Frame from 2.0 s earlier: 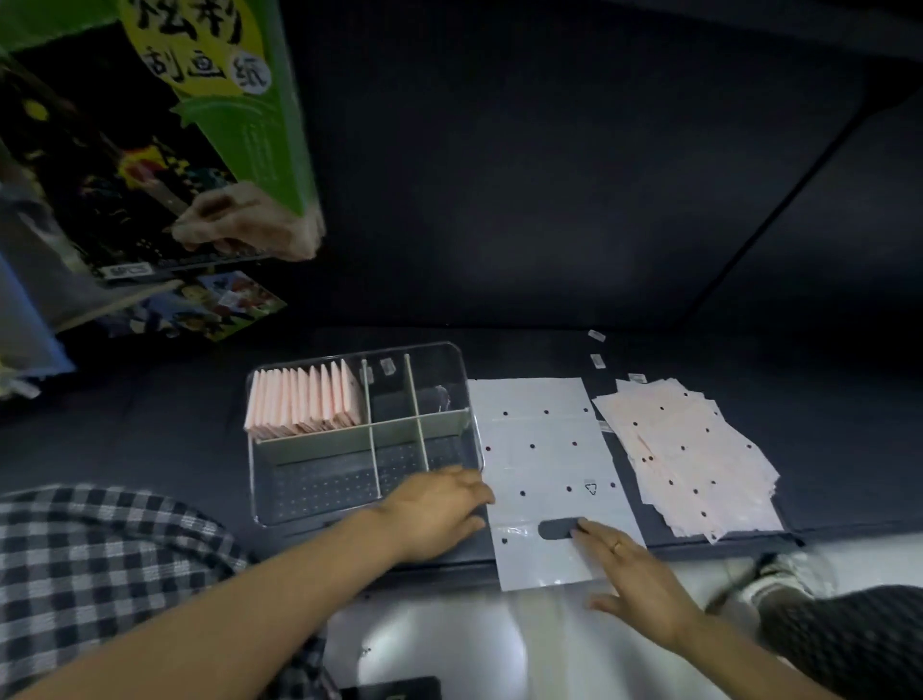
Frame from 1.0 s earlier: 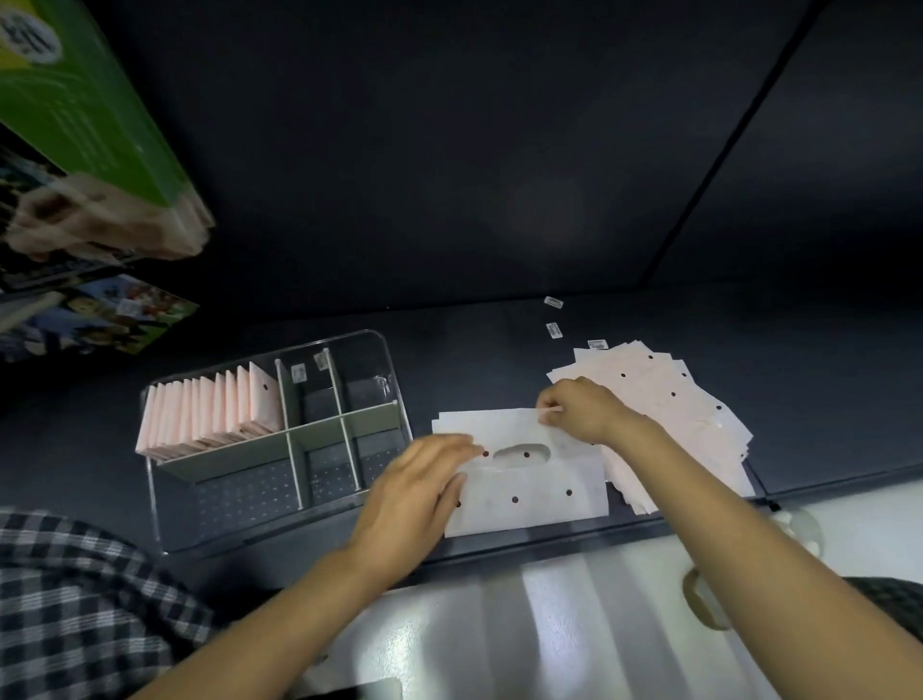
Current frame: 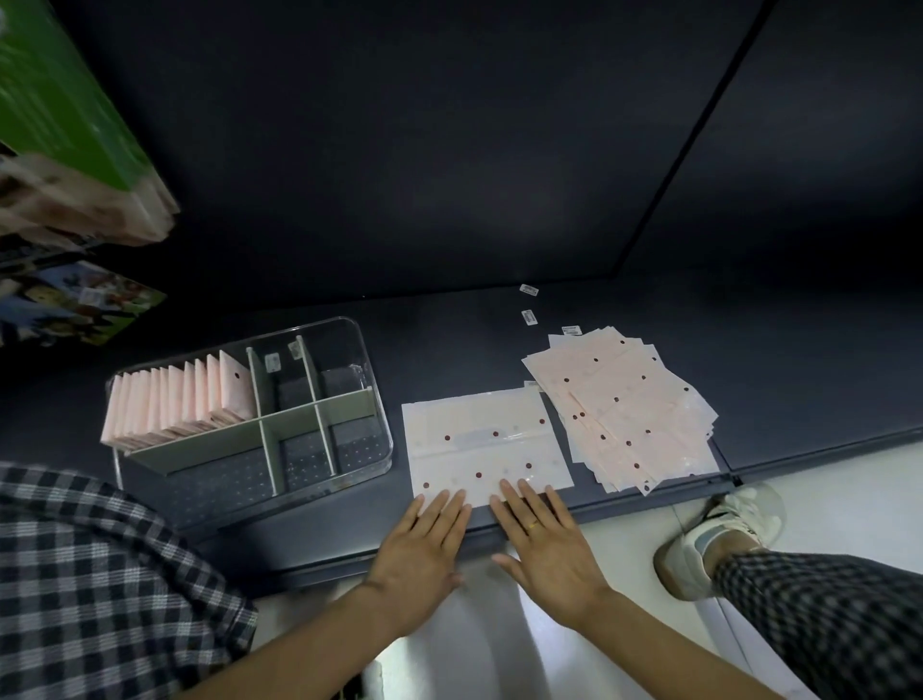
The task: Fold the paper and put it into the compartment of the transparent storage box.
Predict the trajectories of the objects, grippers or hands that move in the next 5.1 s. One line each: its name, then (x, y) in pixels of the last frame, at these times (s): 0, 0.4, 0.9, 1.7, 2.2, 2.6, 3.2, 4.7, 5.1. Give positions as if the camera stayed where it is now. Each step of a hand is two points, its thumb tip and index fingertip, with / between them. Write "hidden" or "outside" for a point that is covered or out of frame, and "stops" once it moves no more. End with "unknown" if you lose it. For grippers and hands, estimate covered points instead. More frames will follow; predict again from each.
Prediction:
large pink dotted paper bag: (485, 446) (482, 448) (481, 449) (474, 470) (477, 466) stops
left hand: (471, 564)/(472, 495) (440, 588)/(441, 531) (411, 576)/(408, 545) (447, 492)/(454, 458) (473, 534)/(472, 470) (472, 547)/(472, 483) (473, 539)/(473, 483) (482, 550)/(472, 480) (475, 556)/(468, 483)
right hand: (498, 543)/(506, 519) (546, 513)/(550, 509) (531, 525)/(524, 502) (522, 477)/(524, 475) (498, 431)/(499, 435) (471, 528)/(461, 492) (582, 498)/(566, 491) (496, 460)/(511, 488) (481, 537)/(475, 502)

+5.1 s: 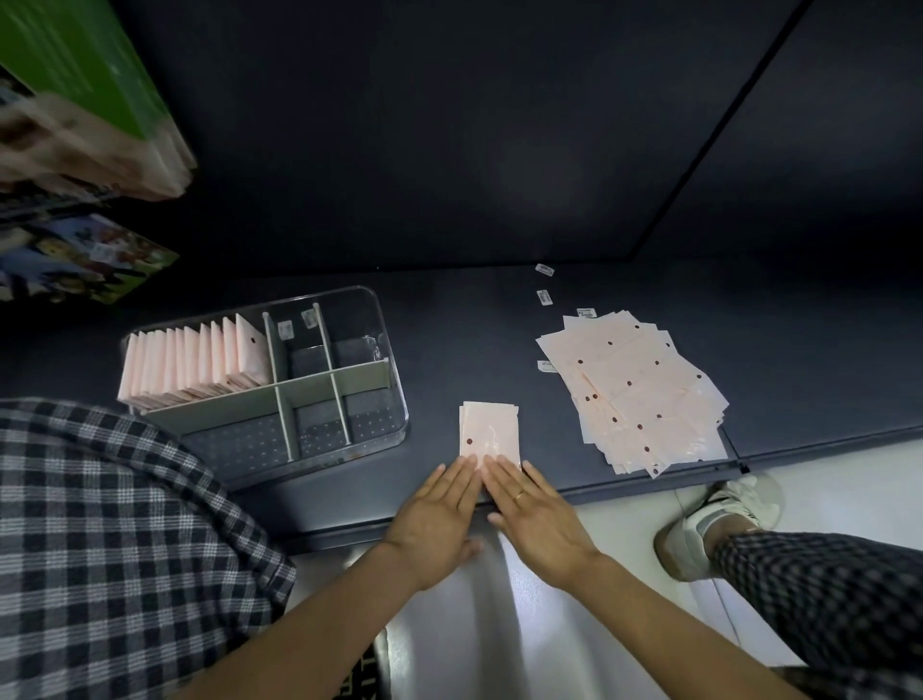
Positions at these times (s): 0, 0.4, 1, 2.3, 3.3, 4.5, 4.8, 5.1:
large pink dotted paper bag: (489, 436) (489, 441) (472, 450) (266, 328) hidden hidden hidden hidden
small pink dotted paper bag: hidden hidden hidden hidden hidden (635, 410) (532, 399) (511, 431)
left hand: (486, 530)/(481, 458) (478, 528)/(469, 461) (470, 470)/(466, 444) (227, 369)/(226, 354) (288, 322)/(290, 317) (508, 500)/(504, 450) (536, 476)/(526, 425) (490, 463)/(484, 476)
right hand: (493, 511)/(486, 477) (513, 504)/(506, 483) (506, 436)/(507, 441) (296, 319)/(291, 332) (292, 316)/(315, 359) (638, 401)/(629, 402) (522, 444)/(523, 453) (557, 473)/(540, 446)

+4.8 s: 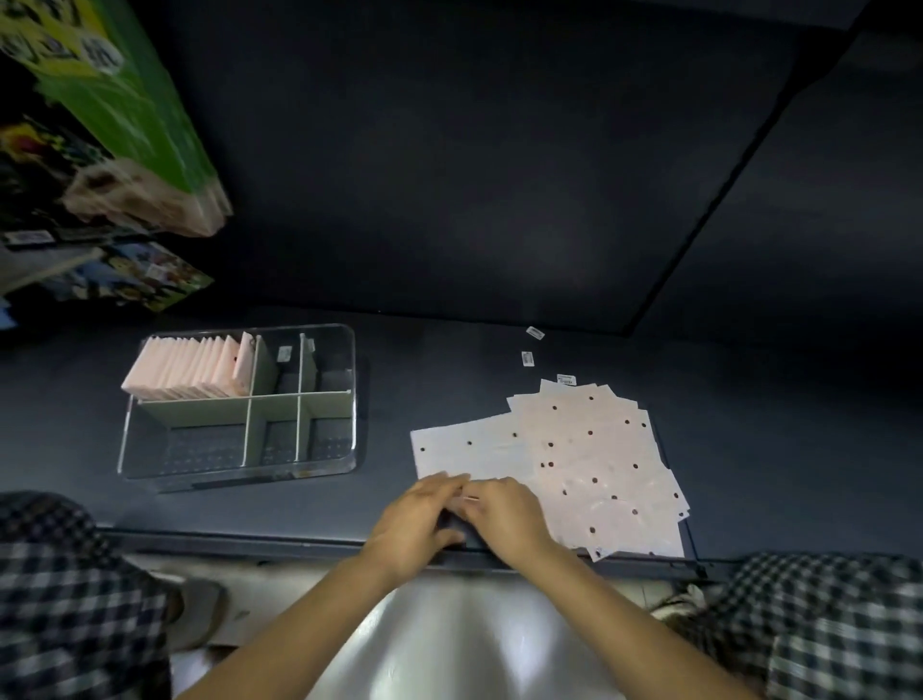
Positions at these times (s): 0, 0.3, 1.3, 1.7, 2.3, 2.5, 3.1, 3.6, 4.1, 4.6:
small pink dotted paper bag: (473, 452) (447, 479) (435, 476) stops
left hand: (461, 528)/(465, 476) (423, 507)/(408, 516) (442, 560)/(440, 501) (439, 563)/(440, 503) (407, 539)/(404, 520) (415, 536)/(408, 512) (397, 481)/(390, 452) (445, 533)/(433, 473) (446, 538)/(439, 480) (444, 538)/(441, 482)
right hand: (449, 493)/(454, 502) (478, 529)/(473, 499) (493, 463)/(498, 477) (453, 551)/(449, 519) (496, 530)/(488, 506) (510, 523)/(485, 490) (480, 455)/(484, 460) (481, 452)/(483, 458) (436, 528)/(437, 496) (511, 510)/(501, 496)

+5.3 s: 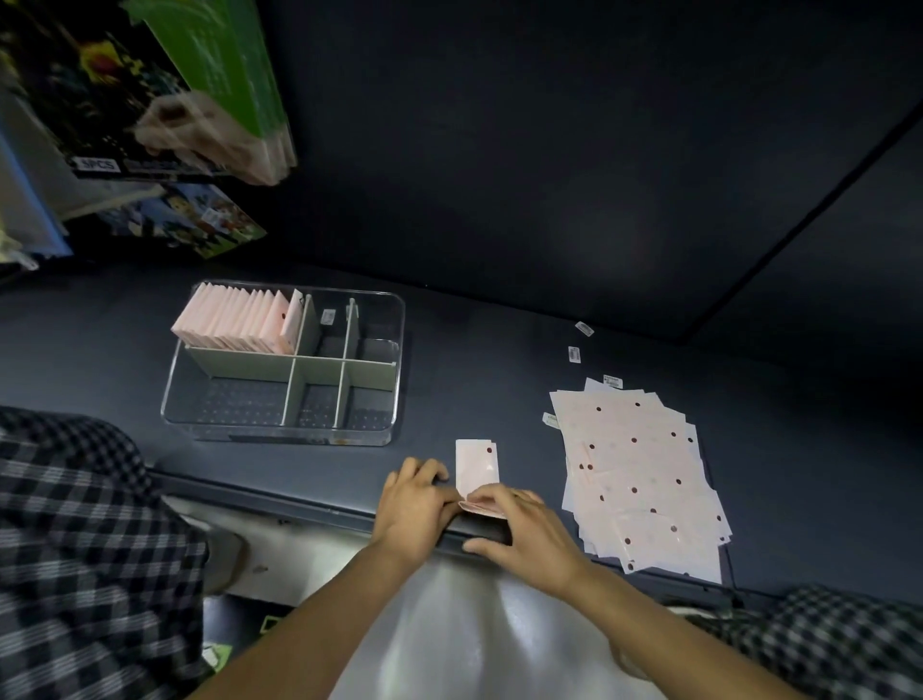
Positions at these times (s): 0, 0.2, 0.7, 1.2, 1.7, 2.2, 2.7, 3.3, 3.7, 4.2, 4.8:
small pink dotted paper bag: (477, 473) (481, 475) (486, 466) (482, 463) (477, 483) (457, 472) (342, 393) (334, 401) (349, 402) stops
small pink dotted paper bag: hidden hidden hidden hidden hidden hidden hidden hidden hidden (634, 501) (547, 504)
left hand: (461, 493)/(466, 487) (465, 488)/(459, 485) (485, 523)/(484, 475) (495, 558)/(490, 490) (465, 564)/(463, 491) (384, 454)/(373, 420) (323, 427)/(309, 400) (323, 436)/(325, 392) (416, 447)/(421, 419) (467, 530)/(475, 498) (504, 547)/(522, 482)
right hand: (466, 539)/(470, 499) (491, 497)/(494, 499) (494, 485)/(501, 493) (481, 471)/(468, 462) (479, 470)/(462, 455) (462, 471)/(465, 460) (355, 396)/(355, 414) (343, 395)/(356, 413) (518, 426)/(525, 409) (631, 518)/(628, 514) (515, 504)/(515, 509)

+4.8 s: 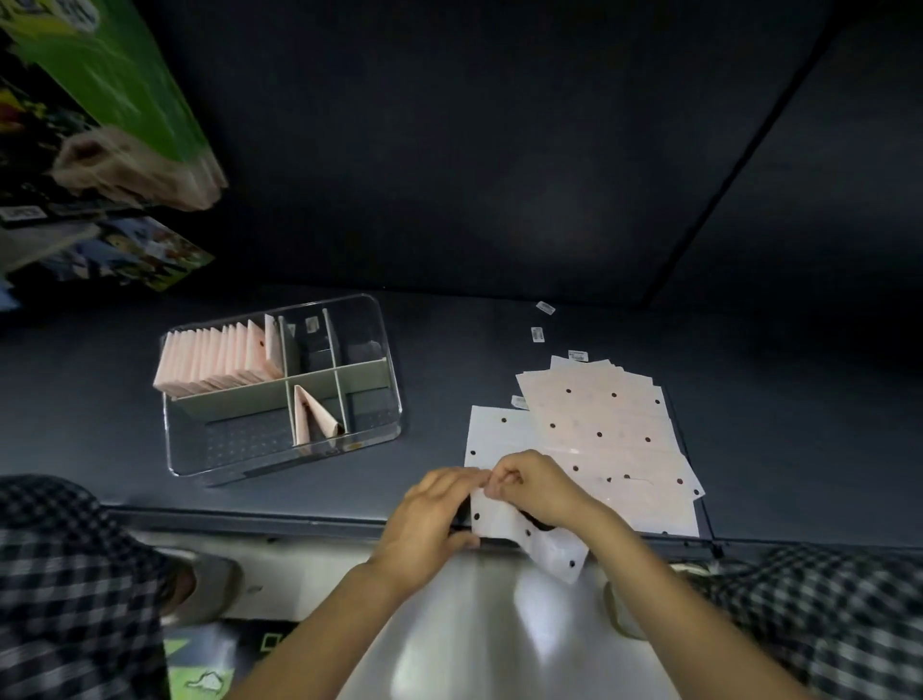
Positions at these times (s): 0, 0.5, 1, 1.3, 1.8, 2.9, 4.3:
small pink dotted paper bag: (516, 483) (487, 486) (484, 489) (485, 487) (481, 486) (473, 463) (481, 474)
left hand: (479, 532)/(490, 466) (440, 500)/(434, 513) (436, 482)/(436, 479) (468, 557)/(469, 491) (449, 560)/(448, 529) (491, 529)/(480, 472) (458, 488)/(455, 488)
right hand: (486, 488)/(486, 494) (534, 457)/(518, 454) (531, 472)/(545, 472) (538, 471)/(550, 472) (519, 518)/(507, 465) (476, 466)/(470, 433) (493, 495)/(501, 501)

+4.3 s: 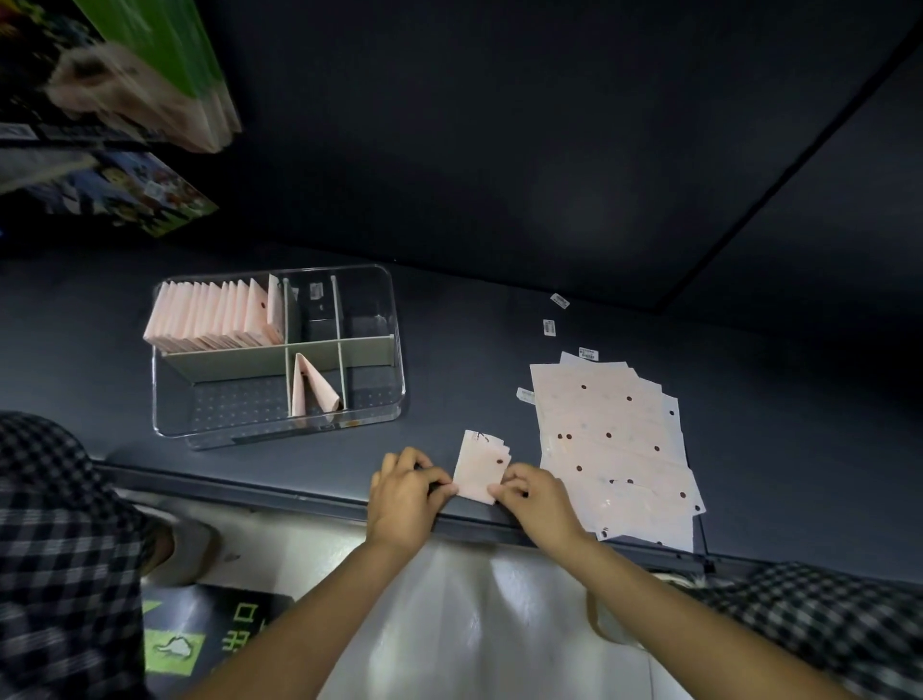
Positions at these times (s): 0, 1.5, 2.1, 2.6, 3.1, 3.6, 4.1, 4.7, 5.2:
small pink dotted paper bag: (312, 384) (312, 384) (312, 384) (312, 384) (298, 373) (286, 371) (287, 374) (292, 379) (295, 386)
small pink dotted paper bag: (480, 466) (484, 491) (437, 474) (375, 410) (328, 360) (292, 370) (295, 382) (308, 384) (315, 386)
small pink dotted paper bag: hidden hidden hidden hidden hidden hidden hidden (608, 482) (519, 463)
left hand: (456, 478)/(451, 477) (461, 525)/(457, 491) (419, 443)/(422, 445) (385, 417)/(375, 400) (326, 384)/(325, 391) (287, 392)/(298, 395) (289, 393)/(298, 383) (327, 417)/(315, 395) (475, 515)/(480, 445)
right hand: (491, 489)/(500, 496) (486, 475)/(487, 467) (447, 470)/(455, 466) (400, 407)/(410, 414) (354, 359)/(359, 367) (318, 379)/(318, 388) (385, 398)/(378, 390) (588, 492)/(591, 487) (494, 475)/(494, 481)

